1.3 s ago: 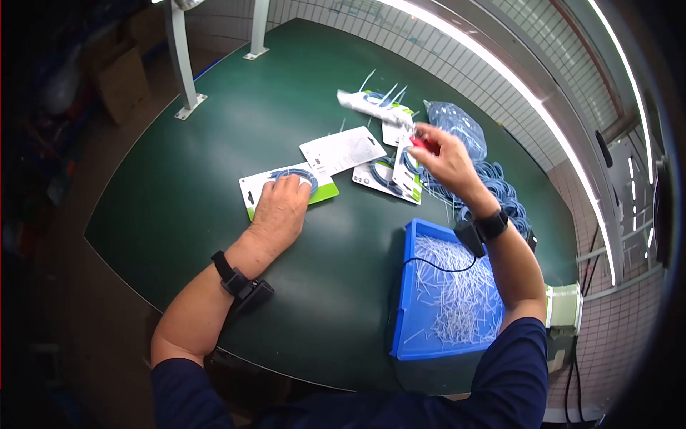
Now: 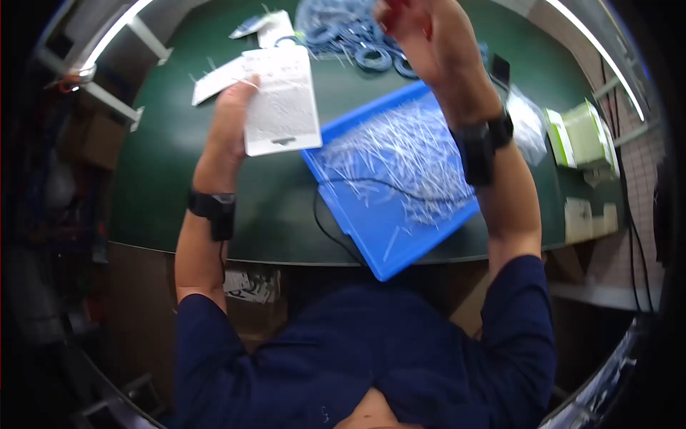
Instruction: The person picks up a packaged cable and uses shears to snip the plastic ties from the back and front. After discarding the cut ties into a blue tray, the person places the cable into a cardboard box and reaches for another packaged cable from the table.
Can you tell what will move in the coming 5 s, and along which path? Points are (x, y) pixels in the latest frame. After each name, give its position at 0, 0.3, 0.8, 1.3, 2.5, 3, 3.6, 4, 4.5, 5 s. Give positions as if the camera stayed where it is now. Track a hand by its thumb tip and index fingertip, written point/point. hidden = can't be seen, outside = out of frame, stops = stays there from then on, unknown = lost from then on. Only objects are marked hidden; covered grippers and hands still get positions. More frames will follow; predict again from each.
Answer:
packaged blue cable on white and green card: (281, 100) (258, 125) (261, 128) (262, 127) (363, 109) (353, 125) (366, 147) (364, 150) (362, 160) (361, 151)
red-handled metal shears: (394, 11) (418, 220) (438, 309) (454, 278) (436, 150) (419, 151) (409, 159) (406, 161) (396, 170) (389, 174)
left hand: (256, 76)/(274, 73) (238, 92)/(254, 84) (240, 105)/(251, 99) (238, 98)/(253, 91) (332, 92)/(342, 84) (335, 108)/(340, 98) (356, 132)/(356, 113) (361, 139)/(353, 117) (357, 131)/(355, 124) (357, 124)/(356, 116)
right hand: outside (434, 242)/(411, 211) (450, 341)/(434, 313) (458, 274)/(463, 265) (424, 181)/(436, 128) (420, 177)/(430, 131) (411, 183)/(421, 139) (406, 186)/(414, 145) (400, 190)/(403, 155) (396, 201)/(396, 155)

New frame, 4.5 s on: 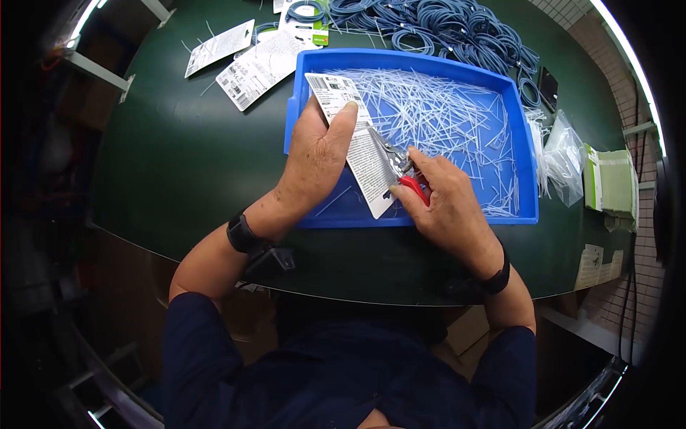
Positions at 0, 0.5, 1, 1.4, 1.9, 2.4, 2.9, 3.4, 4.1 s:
packaged blue cable on white and green card: (357, 145) (356, 132) (361, 125) (377, 145) (382, 151) (378, 151) (290, 138) (264, 157) (296, 156)
red-handled metal shears: (401, 165) (389, 170) (388, 172) (412, 149) (412, 149) (412, 155) (447, 144) (361, 165) (399, 154)
left hand: (354, 106)/(355, 98) (352, 94)/(357, 86) (355, 100)/(356, 86) (369, 116)/(375, 97) (377, 126)/(384, 103) (372, 119)/(384, 103) (296, 65)/(325, 78) (286, 87)/(316, 127) (319, 88)/(334, 116)
right hand: (401, 192)/(412, 148) (392, 207)/(403, 146) (388, 207)/(396, 149) (408, 185)/(425, 127) (407, 183)/(427, 126) (406, 185)/(427, 134) (428, 181)/(457, 116) (384, 219)/(381, 136) (380, 189)/(393, 120)

